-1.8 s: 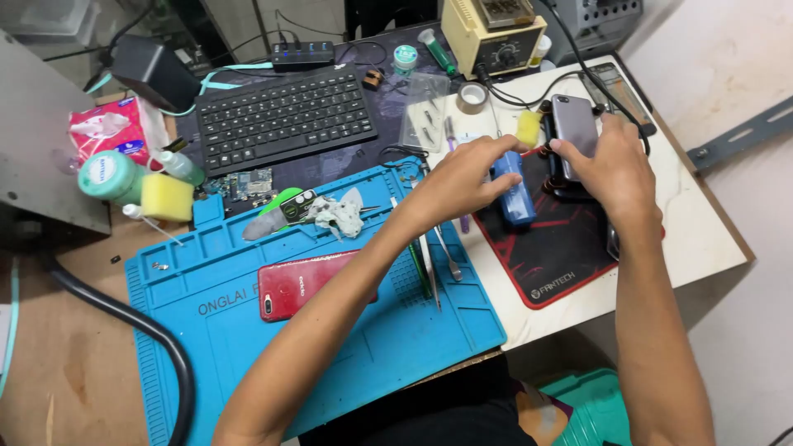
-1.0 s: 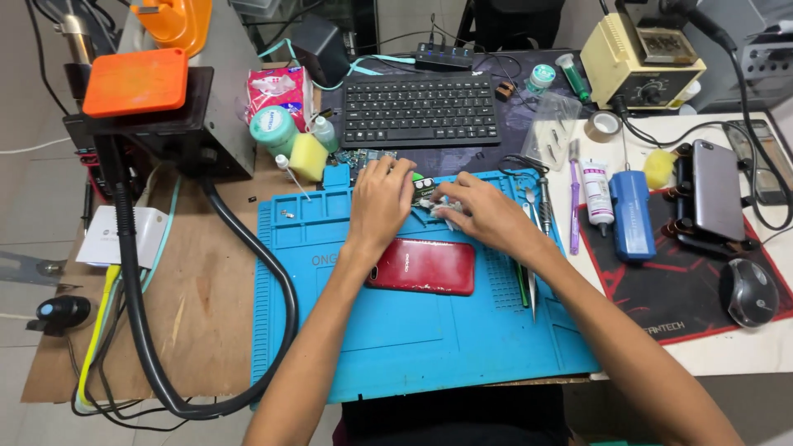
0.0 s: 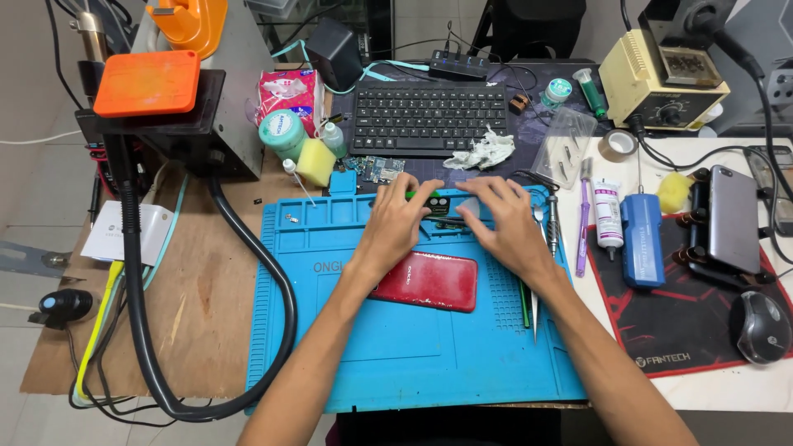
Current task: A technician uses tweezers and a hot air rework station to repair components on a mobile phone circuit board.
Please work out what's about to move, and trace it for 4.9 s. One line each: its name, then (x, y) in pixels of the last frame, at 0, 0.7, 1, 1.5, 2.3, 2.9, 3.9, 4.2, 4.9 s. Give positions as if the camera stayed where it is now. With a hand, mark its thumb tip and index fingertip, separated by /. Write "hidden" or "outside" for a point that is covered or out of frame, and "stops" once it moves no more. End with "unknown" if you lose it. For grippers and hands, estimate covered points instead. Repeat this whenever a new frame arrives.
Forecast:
flat orange case: (147, 83) (147, 83) (147, 83) (147, 83) (147, 83) (148, 86) (186, 85) (233, 94) (437, 156)
dark metal board holder plate: (192, 109) (192, 109) (192, 109) (192, 109) (192, 109) (177, 116) (172, 127) (209, 135) (392, 145)
green plastic pry pick: (421, 195) (474, 197) (468, 189) stops
small black card with white markings: (436, 204) (478, 176) (476, 176) (476, 176) (476, 176) (476, 176) (476, 176) hidden hidden
gold magnetic pin: hidden hidden hidden hidden hidden hidden (104, 118) (151, 117) (391, 114)
left hand: (425, 207)/(439, 185) (442, 201)/(442, 189) (452, 209)/(451, 207) (457, 220)/(457, 218) (313, 151)/(327, 151) (196, 147)/(195, 123) (186, 155)/(180, 131) (232, 157)/(227, 136) (400, 182)/(410, 175)
right hand: (460, 211)/(454, 187) (484, 186)/(488, 167) (482, 185)/(494, 154) (462, 202)/(456, 198) (373, 191)/(369, 190) (156, 126)/(160, 44) (191, 90)/(193, 56) (240, 105)/(244, 70) (432, 206)/(454, 146)

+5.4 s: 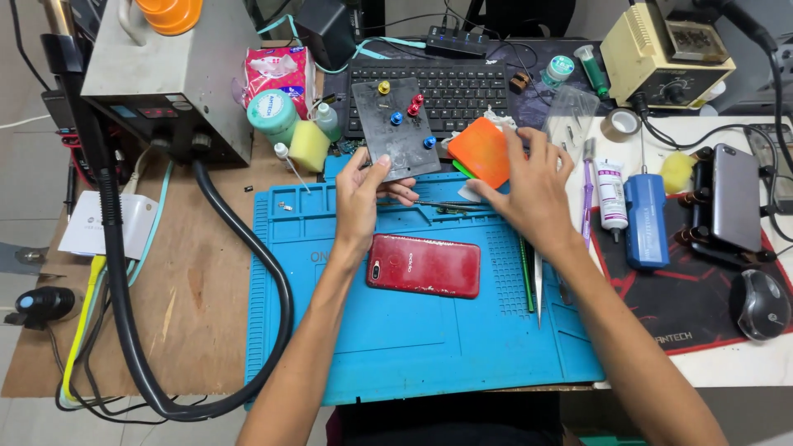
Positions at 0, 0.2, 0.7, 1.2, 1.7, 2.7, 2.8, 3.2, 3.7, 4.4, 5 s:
red smartphone: (424, 265) (424, 265) (424, 265) (424, 265) (424, 265) (448, 250) (464, 250) (553, 249) (681, 263) outside outside
dark metal board holder plate: (395, 128) (393, 127) (395, 134) (423, 207) (422, 200) (430, 201) stops
black tweezers: (454, 206) (426, 205) (442, 213) (445, 227) (449, 243) (478, 247) (504, 245) (572, 259) (678, 286) outside outside
gold magnetic pin: (384, 87) (382, 87) (399, 93) (459, 199) stops
red magnetic pin: (413, 109) (410, 110) (416, 126) (439, 224) (438, 217) hidden hidden hidden (442, 216) stops
blue magnetic pin: (429, 142) (427, 143) (417, 162) (408, 233) (407, 224) stops
black computer mouse: (760, 304) (760, 304) (760, 304) (760, 304) (760, 304) (760, 304) (760, 304) (760, 304) (760, 304) (760, 304) outside
left hand: (387, 159)/(393, 160) (385, 157)/(392, 157) (361, 149)/(379, 160) (394, 166)/(397, 187) (403, 163)/(384, 179) (444, 214)/(452, 218) (449, 225)/(458, 212) (547, 235)/(549, 228) (686, 238)/(675, 240) outside (789, 279)/(790, 285)
right hand: (472, 181)/(505, 128) (437, 217)/(430, 202) (449, 208)/(445, 206) (465, 194)/(463, 182) (439, 259)/(438, 232) (482, 252)/(485, 251) (503, 250)/(498, 248) (583, 267)/(593, 237) (677, 309)/(725, 258) outside outside

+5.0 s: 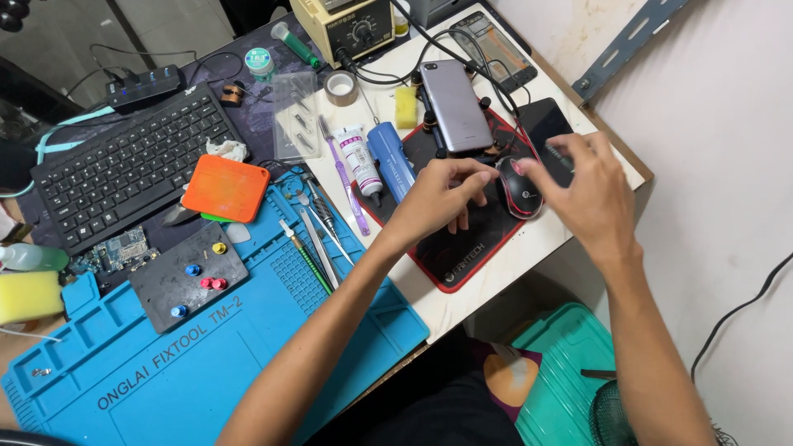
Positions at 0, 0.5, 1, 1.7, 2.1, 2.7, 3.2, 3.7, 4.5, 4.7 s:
black tweezers: (561, 157) (449, 159) (229, 206) (162, 217) (177, 205) (183, 209) (188, 206) (192, 198) stops
yellow sponge block: (28, 296) (28, 296) (28, 296) (28, 296) (23, 291) outside outside outside outside outside
black computer mouse: (520, 187) (493, 201) (456, 221) hidden hidden hidden hidden hidden hidden hidden
left hand: (487, 176)/(498, 175) (396, 192)/(411, 187) (228, 241)/(246, 229) (57, 291)/(69, 278) outside outside/(6, 315) (31, 312)/(61, 304) (70, 294)/(96, 295) (80, 278)/(70, 269) (39, 276)/(53, 267)
right hand: (517, 165)/(551, 143) (447, 165)/(447, 173) (235, 219)/(230, 212) (150, 226)/(146, 218) (164, 208)/(167, 202) (175, 209)/(177, 203) (177, 207)/(181, 201) (177, 196)/(186, 188) stops

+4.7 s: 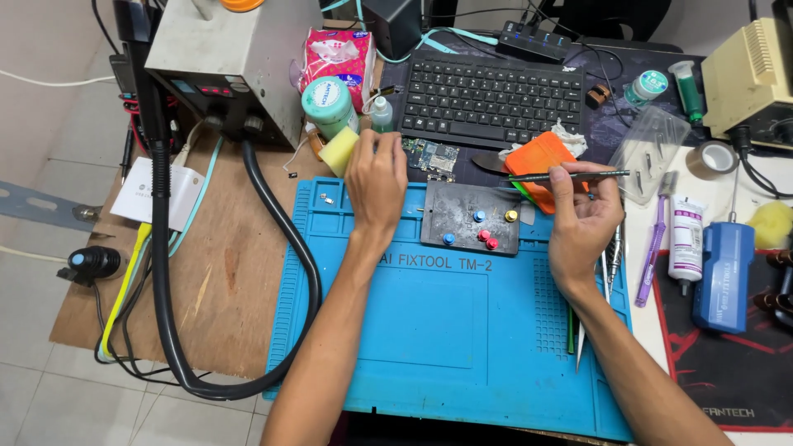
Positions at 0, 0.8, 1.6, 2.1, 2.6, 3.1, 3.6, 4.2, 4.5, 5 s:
dark metal board holder plate: (471, 218) (471, 218) (471, 218) (471, 218) (473, 218) (465, 178) (455, 162) (453, 173) (452, 171) (478, 217)
black tweezers: (569, 176) (569, 176) (577, 177) (583, 167) (563, 174) (572, 170) (521, 213) (516, 216) (521, 213) (586, 178)
small narrow circuit board: hidden hidden hidden hidden hidden (498, 228) (498, 228) (493, 229) (498, 226) (551, 174)
gold magnetic pin: (511, 216) (511, 216) (511, 216) (511, 216) (508, 212) (481, 142) (466, 134) (475, 148) (473, 147) (509, 204)
red magnetic pin: (483, 235) (483, 235) (483, 235) (483, 235) (483, 235) (450, 168) (441, 167) (460, 183) (457, 182) (487, 231)
blue magnetic pin: (449, 238) (449, 238) (449, 238) (449, 238) (450, 239) hidden hidden (426, 208) (425, 208) (452, 241)
left hand: (393, 141)/(399, 139) (423, 163)/(407, 157) (340, 152)/(367, 143) (445, 188)/(455, 169) (481, 253)/(485, 199) (454, 189)/(473, 170) (450, 180)/(453, 147) (470, 203)/(451, 150) (467, 202)/(445, 146) (487, 251)/(477, 192)
right hand: (559, 169)/(564, 165) (560, 169)/(563, 165) (586, 168)/(574, 160) (563, 164)/(553, 163) (547, 178)/(550, 181) (539, 188)/(558, 177) (513, 227)/(512, 220) (508, 232)/(509, 222) (511, 228)/(510, 219) (552, 178)/(552, 170)

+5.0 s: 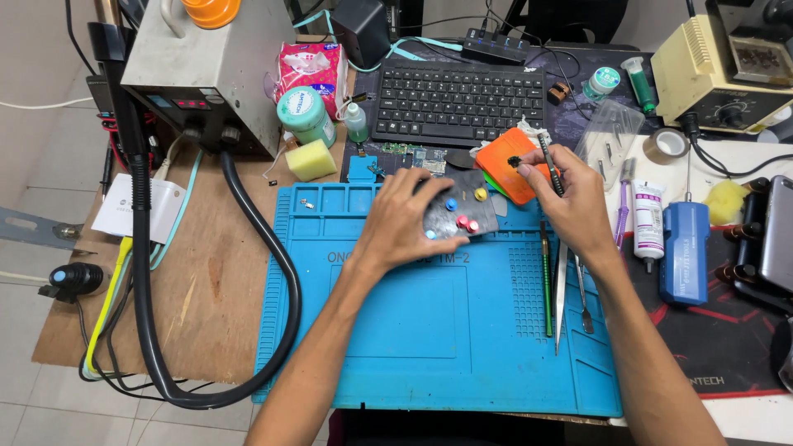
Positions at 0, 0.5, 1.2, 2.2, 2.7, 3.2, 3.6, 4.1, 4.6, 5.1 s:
black tweezers: (550, 165) (522, 174) (521, 177) (503, 193) (483, 197) (483, 191) (489, 201) (510, 194) (499, 201) (486, 204)
small narrow circuit board: (515, 162) (475, 193) (475, 194) (465, 216) (449, 217) stops
gold magnetic pin: (481, 195) (488, 207) (489, 206) hidden hidden hidden (487, 206) (487, 206) (483, 210) (467, 208)
left hand: (463, 240)/(451, 185) (463, 249)/(463, 191) (461, 217)/(455, 209) (448, 213)/(446, 208) (441, 226)/(439, 211) (441, 220)/(436, 211) stops
right hand: (519, 167)/(519, 160) (485, 189)/(482, 178) (487, 189)/(484, 181) (478, 207)/(473, 199) (463, 210)/(457, 203) (464, 204)/(460, 194) (471, 221)/(466, 205) (495, 211)/(495, 200) (490, 213)/(484, 206) (477, 209)/(473, 210)

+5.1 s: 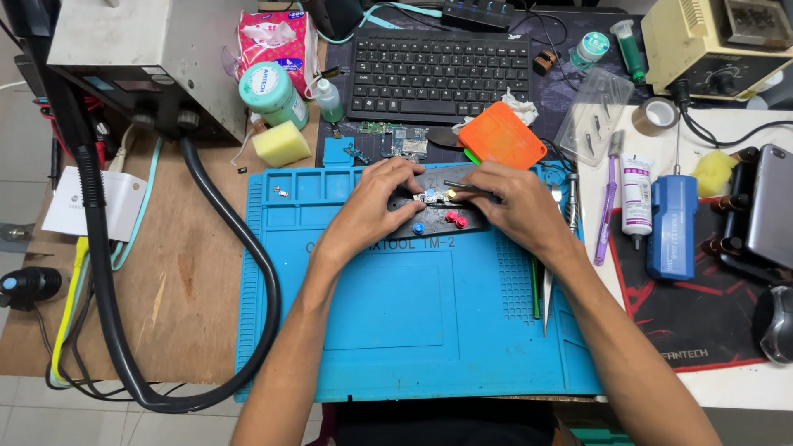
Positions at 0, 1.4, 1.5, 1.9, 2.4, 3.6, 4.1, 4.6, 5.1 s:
black tweezers: (472, 188) (473, 189) (473, 189) (475, 191) (466, 197) (452, 196) stops
red magnetic pin: (451, 216) (451, 216) (451, 216) (452, 216) (444, 214) (431, 208) stops
left hand: (423, 205)/(420, 195) (425, 205)/(420, 194) (423, 204)/(420, 195) (424, 205)/(420, 194) (423, 203)/(420, 193) (423, 202)/(420, 192) (414, 199)/(419, 185) (415, 223)/(413, 214) (413, 233)/(420, 226)
right hand: (463, 194)/(458, 195) (459, 202)/(453, 188) (461, 202)/(454, 187) (457, 207)/(454, 190) (454, 208)/(452, 192) (432, 207)/(428, 185) stops

